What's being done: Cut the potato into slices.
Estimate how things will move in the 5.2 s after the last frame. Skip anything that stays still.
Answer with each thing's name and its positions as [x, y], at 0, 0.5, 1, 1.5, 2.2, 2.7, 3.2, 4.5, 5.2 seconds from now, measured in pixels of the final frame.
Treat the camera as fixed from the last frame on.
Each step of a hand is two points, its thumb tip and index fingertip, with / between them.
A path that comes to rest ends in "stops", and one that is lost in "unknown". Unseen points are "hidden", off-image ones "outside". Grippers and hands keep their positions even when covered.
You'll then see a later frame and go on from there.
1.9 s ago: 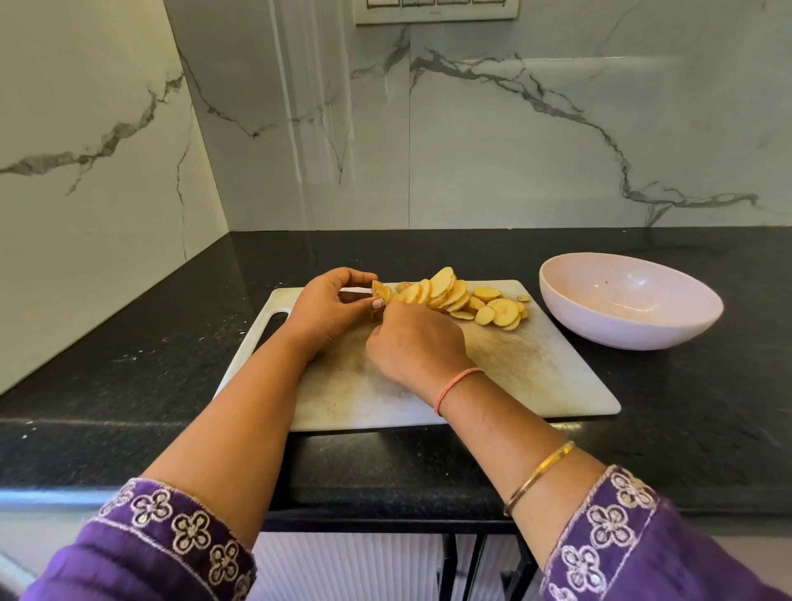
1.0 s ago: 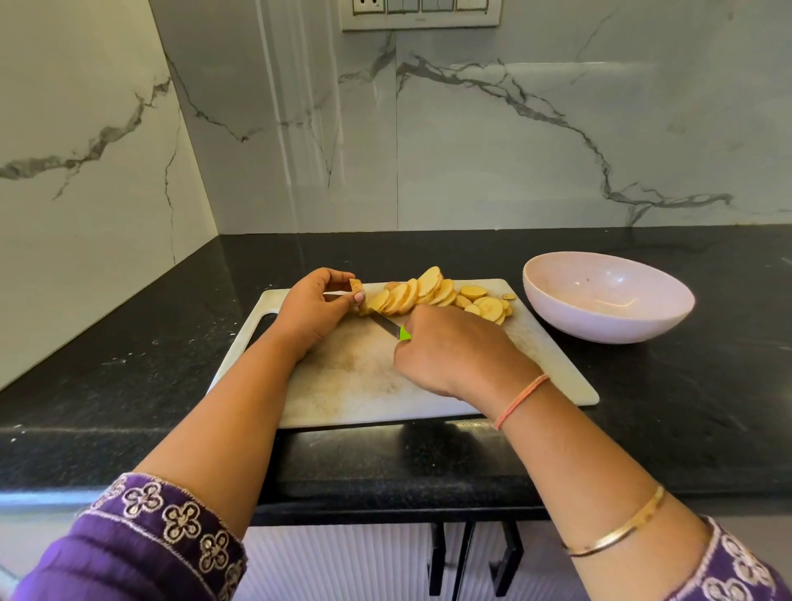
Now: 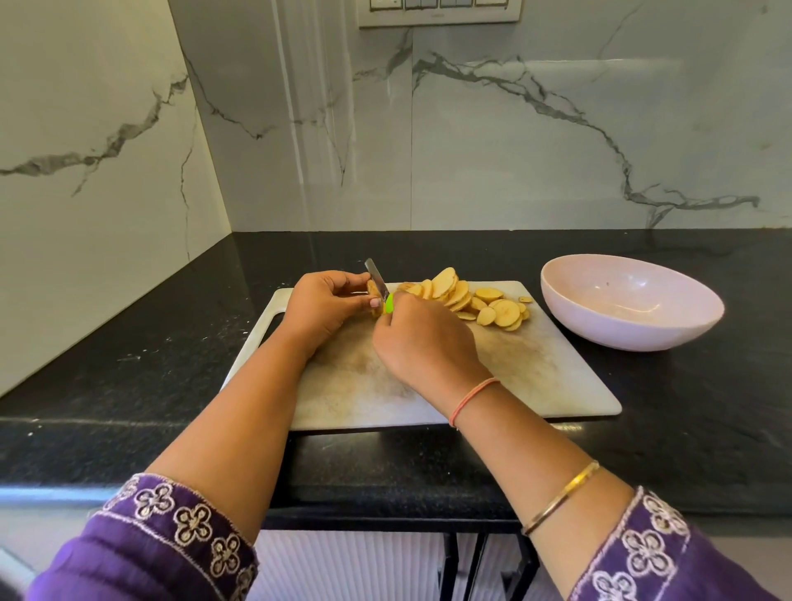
green-handled knife: [386, 295] [382, 296] [382, 295] [385, 301] [382, 307] [384, 303] [385, 299] [396, 304] [381, 318]
right hand: [388, 299]/[387, 301] [385, 305]/[387, 294] [382, 305]/[386, 277] [387, 310]/[387, 290] [381, 318]/[387, 307] [377, 313]/[381, 320] [388, 308]/[395, 320] [397, 317]/[403, 342] [383, 335]/[389, 353]

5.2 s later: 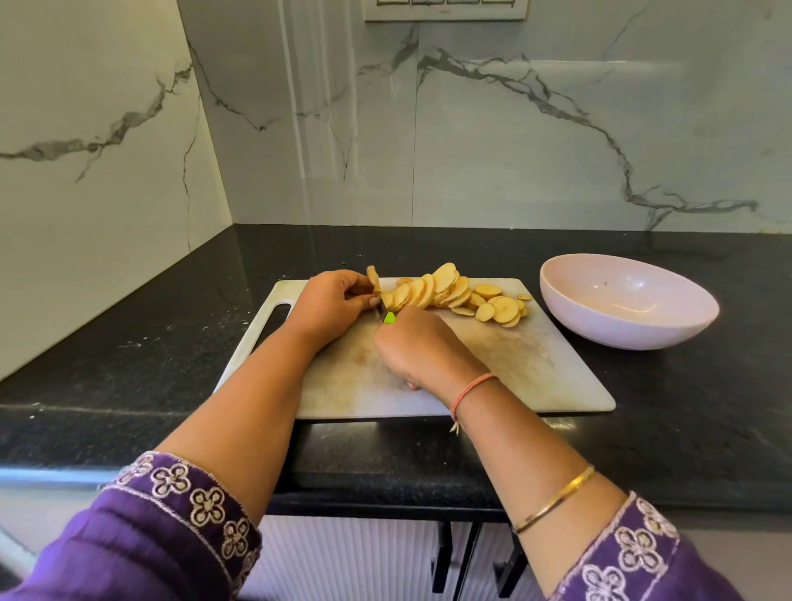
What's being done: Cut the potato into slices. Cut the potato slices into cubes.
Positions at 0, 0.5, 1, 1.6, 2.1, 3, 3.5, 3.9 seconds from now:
green-handled knife: [386, 313] [394, 322] [438, 300] [486, 285] [491, 286] [491, 287] [495, 285] [499, 282]
potato end piece: [372, 280] [374, 277] [376, 297] hidden hidden hidden hidden hidden
pile of potato slices: [454, 294] [454, 294] [454, 294] [454, 294] [454, 294] [454, 294] [462, 290] [478, 291]
left hand: [376, 296]/[378, 283] [369, 286]/[373, 282] [352, 300]/[371, 295] [378, 270]/[388, 263] [404, 280]/[421, 274] [365, 299]/[378, 284] [382, 313]/[428, 278] [414, 317]/[453, 275]
right hand: [388, 331]/[394, 349] [393, 336]/[402, 353] [444, 305]/[459, 333] [494, 302]/[508, 331] [496, 300]/[509, 330] [497, 300]/[508, 329] [501, 300]/[513, 331] [502, 297]/[509, 330]

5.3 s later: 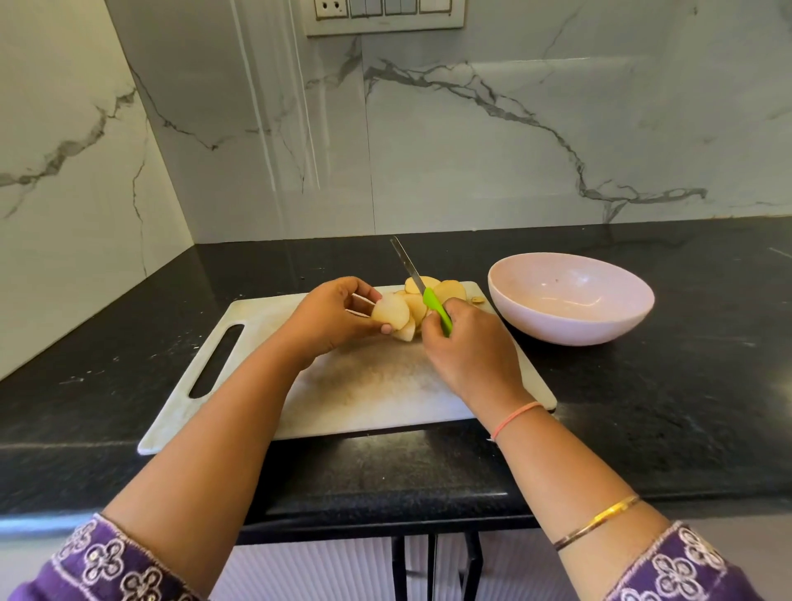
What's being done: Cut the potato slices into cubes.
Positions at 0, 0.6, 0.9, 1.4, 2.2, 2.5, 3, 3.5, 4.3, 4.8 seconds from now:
green-handled knife: [424, 291] [415, 282] [411, 290] [359, 306] [373, 291] [359, 302] [360, 331] [350, 332] [337, 327] [329, 341]
small stack of potato slices: [391, 311] [390, 306] [382, 301] [343, 321] [334, 328] [331, 332] [334, 332] [331, 330] [331, 328] [324, 325]
left hand: [393, 328]/[384, 301] [392, 315]/[380, 309] [383, 307]/[372, 295] [342, 310]/[338, 304] [334, 341]/[331, 312] [341, 343]/[331, 318] [345, 338]/[329, 320] [338, 338]/[329, 313] [337, 331]/[330, 315] [329, 326]/[321, 312]
right hand: [433, 306]/[442, 333] [424, 304]/[421, 331] [423, 308]/[423, 335] [370, 326]/[365, 349] [381, 305]/[384, 329] [369, 314]/[364, 328] [362, 328]/[361, 325] [349, 334]/[352, 334] [342, 342]/[344, 344] [332, 363]/[333, 365]

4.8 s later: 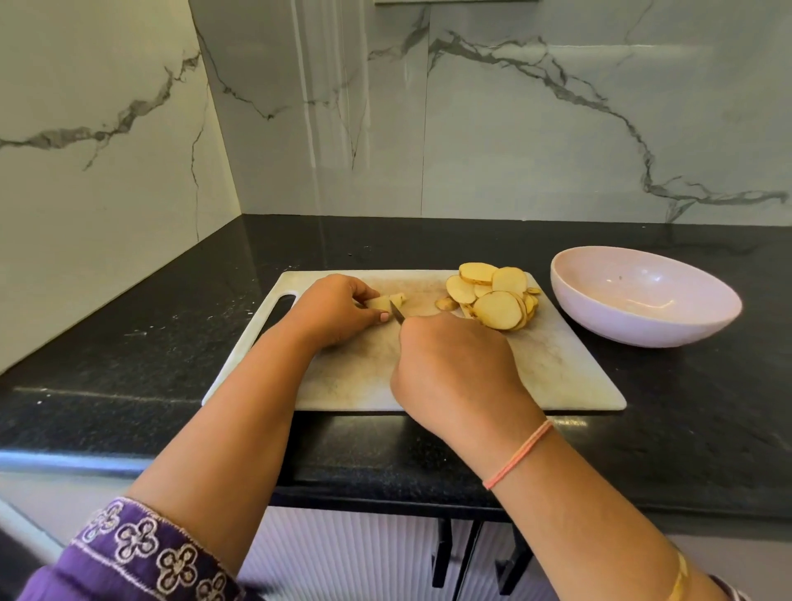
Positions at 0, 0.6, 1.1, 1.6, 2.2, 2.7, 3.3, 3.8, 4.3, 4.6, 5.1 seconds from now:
green-handled knife: [401, 318] [444, 323] [405, 309] [396, 316] [444, 331] [449, 309] [436, 310] [439, 320] [429, 326] [421, 312] [410, 313]
left hand: [389, 305]/[379, 290] [394, 313]/[390, 297] [393, 311]/[390, 307] [380, 309]/[380, 308] [366, 309]/[382, 265] [383, 306]/[384, 286] [372, 307]/[382, 284] [389, 311]/[401, 292] [391, 310]/[397, 298] [387, 307]/[393, 300] [396, 307]/[393, 317]
right hand: [403, 340]/[402, 343] [446, 324]/[439, 320] [409, 312]/[410, 313] [405, 328]/[401, 331] [443, 332]/[444, 341] [456, 310]/[453, 317] [441, 308]/[435, 296] [440, 320]/[436, 316] [432, 325]/[427, 319] [423, 313]/[422, 307] [411, 327]/[411, 328]

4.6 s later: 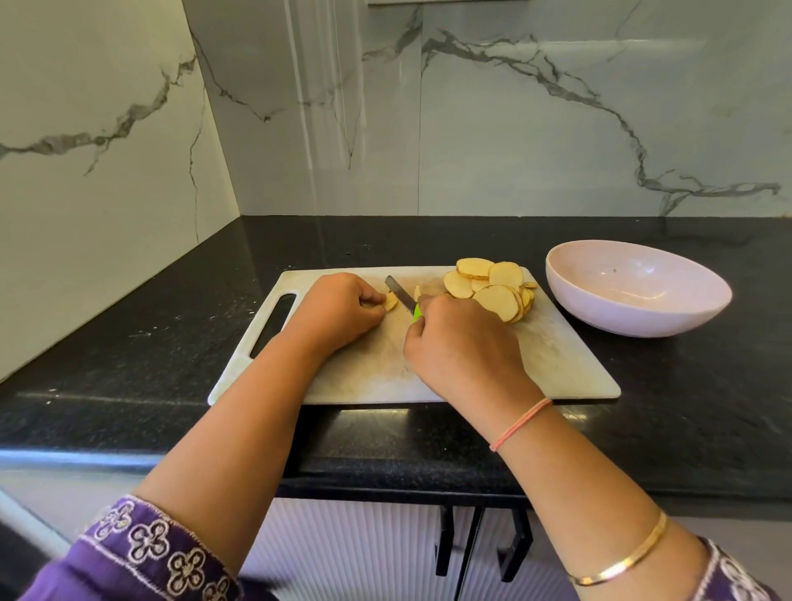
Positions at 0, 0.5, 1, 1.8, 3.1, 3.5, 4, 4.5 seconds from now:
green-handled knife: [413, 307] [403, 308] [431, 314] [402, 328] [399, 322] [417, 332] [436, 308] [444, 303]
small stack of potato slices: [387, 301] [389, 305] [387, 305] [380, 311] [375, 307] [366, 306] [379, 304] [371, 297]
left hand: [381, 303]/[387, 297] [390, 303]/[387, 314] [379, 308]/[376, 283] [375, 304]/[377, 299] [369, 306]/[371, 305] [356, 303]/[364, 296] [404, 315]/[392, 281] [381, 300]/[391, 297]
right hand: [415, 308]/[414, 302] [404, 322]/[404, 323] [432, 317]/[433, 321] [406, 342]/[402, 347] [398, 320]/[400, 319] [419, 323]/[413, 317] [447, 311]/[437, 288] [455, 305]/[442, 293]

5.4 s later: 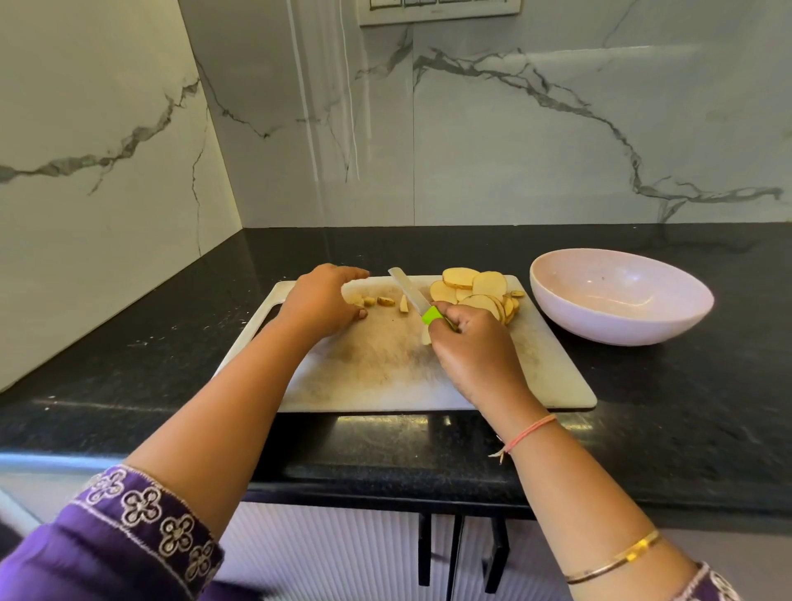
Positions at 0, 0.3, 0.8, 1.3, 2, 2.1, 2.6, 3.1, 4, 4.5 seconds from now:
green-handled knife: [427, 311] [426, 308] [427, 307] [413, 317] [401, 311] [401, 306] [394, 314] [422, 306] [428, 309] [421, 312]
small stack of potato slices: [359, 301] [364, 301] hidden hidden hidden hidden hidden hidden [321, 291] hidden
left hand: [363, 307]/[365, 271] [354, 295]/[372, 289] [345, 279]/[358, 271] [381, 291]/[380, 294] [381, 290]/[381, 295] [381, 290]/[381, 295] [379, 287]/[378, 296] [342, 284]/[349, 281] [383, 293]/[403, 279] [389, 296]/[387, 296]
right hand: [436, 313]/[428, 293] [437, 310]/[424, 307] [438, 310]/[425, 306] [417, 315]/[414, 299] [403, 312]/[403, 309] [404, 308]/[404, 301] [395, 325]/[398, 329] [426, 306]/[421, 287] [433, 307]/[433, 279] [427, 311]/[424, 286]

